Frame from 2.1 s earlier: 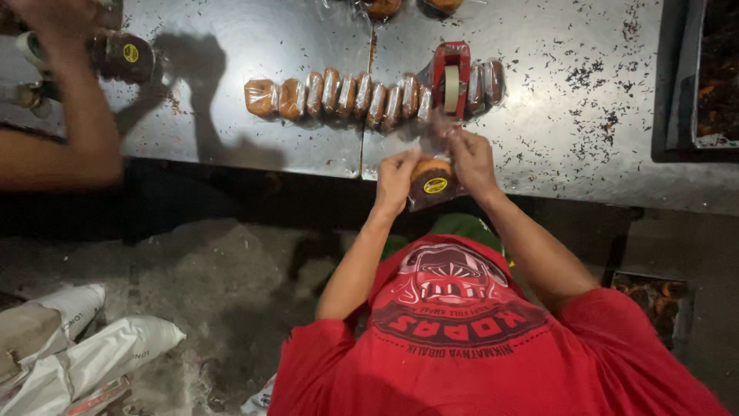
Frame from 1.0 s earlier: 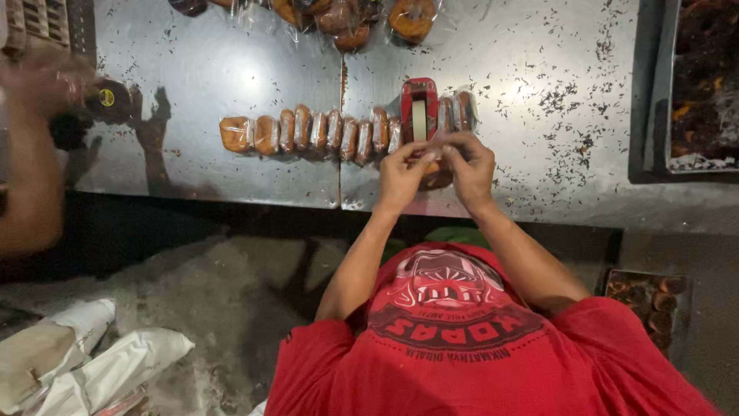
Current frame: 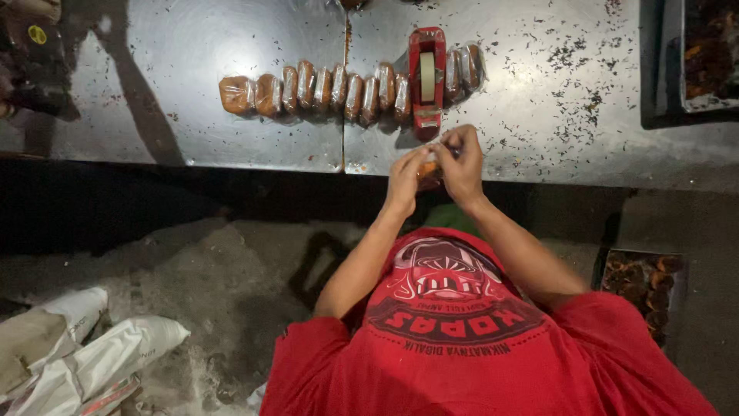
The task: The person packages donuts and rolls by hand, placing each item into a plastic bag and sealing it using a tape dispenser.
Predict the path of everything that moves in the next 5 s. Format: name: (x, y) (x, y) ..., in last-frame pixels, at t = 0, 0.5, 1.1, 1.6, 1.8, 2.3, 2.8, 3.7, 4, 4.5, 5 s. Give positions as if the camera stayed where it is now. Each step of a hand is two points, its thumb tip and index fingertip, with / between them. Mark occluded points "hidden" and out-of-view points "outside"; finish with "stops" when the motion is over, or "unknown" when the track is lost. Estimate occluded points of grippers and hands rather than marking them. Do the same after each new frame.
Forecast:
bagged chocolate donut with yellow sticker: (428, 170) (423, 147) (406, 162) (244, 100) (224, 87) (212, 74) (249, 92) stops
bagged chocolate donut with yellow sticker: hidden hidden hidden hidden hidden hidden hidden (455, 180) (474, 187) (493, 211) (485, 174)
wrapped golden donut: (237, 95) (237, 95) (237, 95) (237, 95) (204, 84) (201, 82) (221, 90) (235, 112) stops
left hand: (423, 152)/(433, 148) (413, 134)/(420, 128) (391, 152)/(402, 149) (267, 104)/(239, 97) (250, 96)/(224, 77) (237, 97)/(208, 78) (218, 103)/(206, 97) (451, 157)/(459, 150) (466, 154)/(482, 156) (507, 189)/(508, 185) (490, 165)/(484, 150)
right hand: (440, 145)/(451, 146) (420, 131)/(422, 134) (417, 157)/(419, 135) (409, 148)/(406, 129) (351, 132)/(346, 115) (268, 107)/(270, 98) outside (482, 137)/(477, 148) (488, 158)/(492, 165) (502, 161)/(506, 158) (517, 132)/(513, 140)

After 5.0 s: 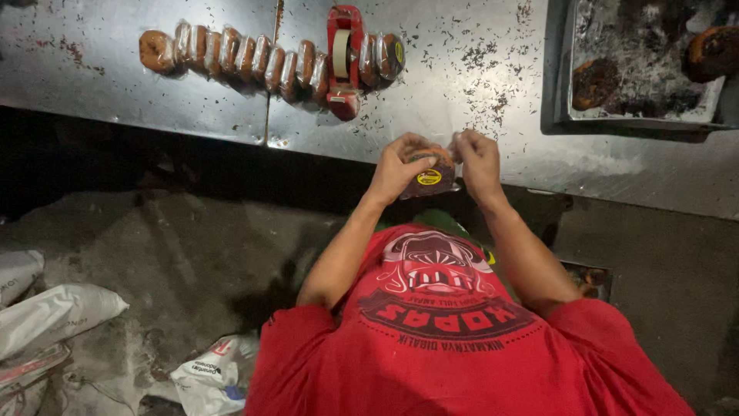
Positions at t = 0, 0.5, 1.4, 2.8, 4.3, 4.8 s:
bagged chocolate donut with yellow sticker: (428, 171) (411, 168) (383, 167) (383, 168) (249, 65) (255, 41)
left hand: (432, 161)/(429, 147) (409, 138)/(421, 142) (395, 145)/(397, 134) (379, 162)/(383, 156) (251, 90)/(248, 83) (279, 73)/(260, 63)
right hand: (462, 135)/(458, 142) (425, 154)/(421, 148) (408, 145)/(407, 134) (400, 140)/(403, 144) (316, 158)/(315, 148) outside

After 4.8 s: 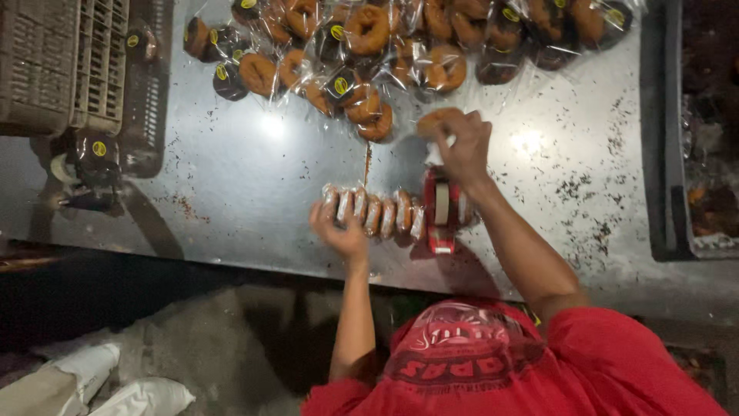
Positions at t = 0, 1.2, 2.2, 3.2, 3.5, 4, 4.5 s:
red tape dispenser: (440, 208) (440, 208) (440, 208) (440, 208) (432, 196) (427, 192) (440, 183)
bagged chocolate donut with yellow sticker: (330, 205) (339, 237) (339, 237) hidden hidden hidden hidden
bagged chocolate donut with yellow sticker: (438, 124) (449, 271) (468, 257) (448, 251) (430, 247) (448, 260) (429, 259)
left hand: (346, 206)/(330, 202) (434, 232)/(444, 230) (468, 241)/(461, 226) (442, 246)/(443, 233) (425, 234)/(421, 222) (446, 248)/(438, 228) (413, 250)/(423, 252)
right hand: (439, 133)/(439, 128) (460, 255)/(456, 251) (479, 245)/(478, 239) (439, 222)/(441, 222) (425, 203)/(435, 204) (434, 208)/(432, 210) (447, 247)/(451, 244)

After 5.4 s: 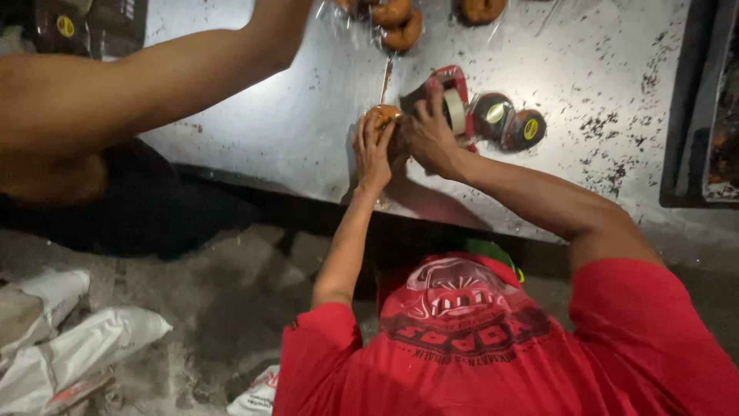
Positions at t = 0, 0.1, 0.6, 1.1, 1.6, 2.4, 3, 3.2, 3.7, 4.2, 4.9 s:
bagged chocolate donut with yellow sticker: (396, 136) (393, 138) (383, 109) stops
bagged chocolate donut with yellow sticker: (482, 8) (482, 8) (482, 8) (471, 47) (435, 192) (439, 194) (453, 188) (443, 193) (438, 204) (431, 183) (436, 178)
wrapped golden donut: (381, 120) (379, 113) (400, 101) (403, 111) stops
left hand: (391, 151)/(392, 120) (386, 150)/(388, 117) (399, 136)/(374, 109) (420, 132)/(377, 99) (426, 166)/(435, 162) (436, 159)/(438, 153) (453, 177)/(448, 154) (442, 170)/(437, 154) (429, 187)/(430, 188) (418, 170)/(429, 167) (434, 165)/(430, 157)
right hand: (412, 141)/(411, 122) (405, 128)/(403, 113) (466, 42)/(482, 33) (484, 61)/(485, 68) (450, 157)/(455, 168) (450, 174)/(448, 177) (462, 170)/(459, 167) (457, 176)/(457, 165) (449, 183)/(451, 185) (456, 135)/(459, 135) (449, 119)/(460, 126)

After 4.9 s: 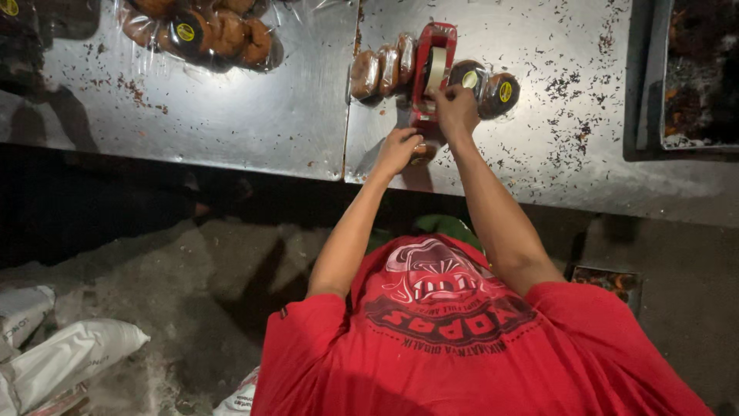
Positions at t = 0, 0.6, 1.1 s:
right hand: (432, 88)/(443, 95) (429, 95)/(433, 104) (431, 127)/(428, 131)

